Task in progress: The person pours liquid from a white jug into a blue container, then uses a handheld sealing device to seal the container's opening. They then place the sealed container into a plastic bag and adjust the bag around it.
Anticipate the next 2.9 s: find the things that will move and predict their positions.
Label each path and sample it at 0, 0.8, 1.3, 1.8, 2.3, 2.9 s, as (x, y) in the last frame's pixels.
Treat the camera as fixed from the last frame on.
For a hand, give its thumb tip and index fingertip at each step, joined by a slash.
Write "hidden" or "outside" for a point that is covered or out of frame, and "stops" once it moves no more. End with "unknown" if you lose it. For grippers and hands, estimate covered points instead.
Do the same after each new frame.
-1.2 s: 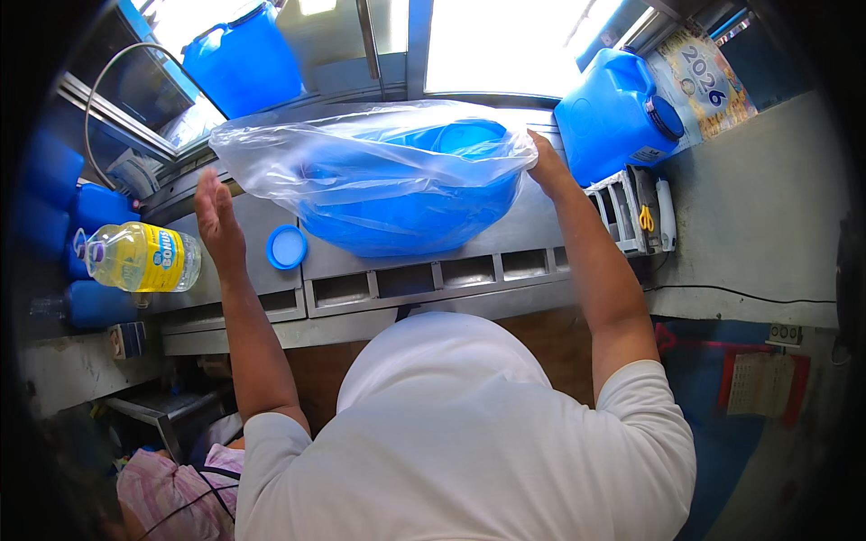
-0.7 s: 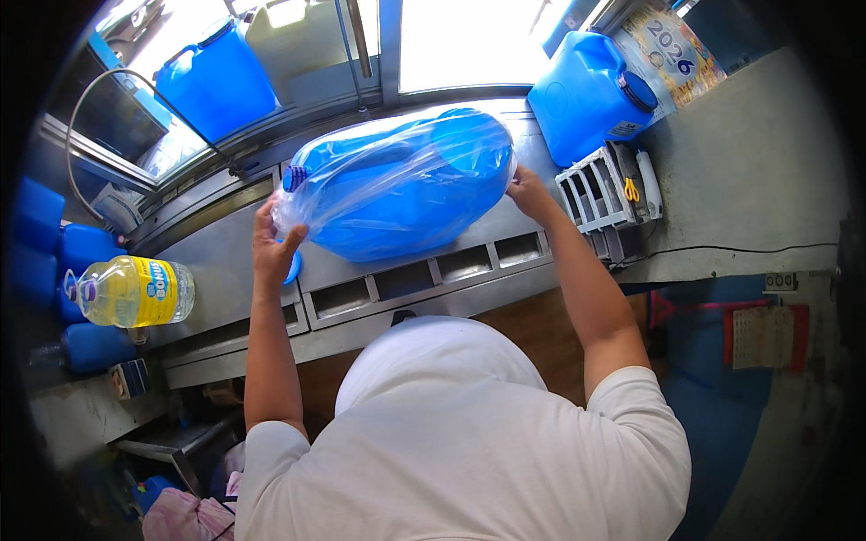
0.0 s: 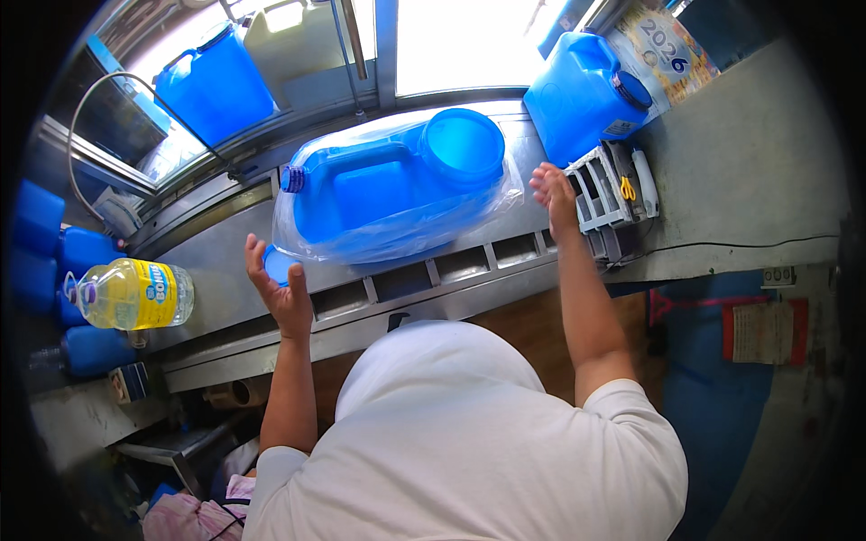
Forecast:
open blue water container: (392, 183) (345, 163) (361, 134) (346, 124) (346, 115) (364, 149)
clear plastic bag: (399, 223) (363, 183) (382, 136) (366, 120) (371, 113) (386, 172)
left hand: (304, 267)/(259, 244) (391, 222)/(296, 171) (415, 213)/(312, 160) (398, 208)/(296, 148) (393, 206)/(300, 144) (381, 189)/(296, 134)
right hand: (548, 171)/(538, 162) (427, 192)/(423, 185) (399, 153)/(403, 146) (385, 122)/(397, 123) (405, 154)/(407, 155) (526, 322)/(525, 322)

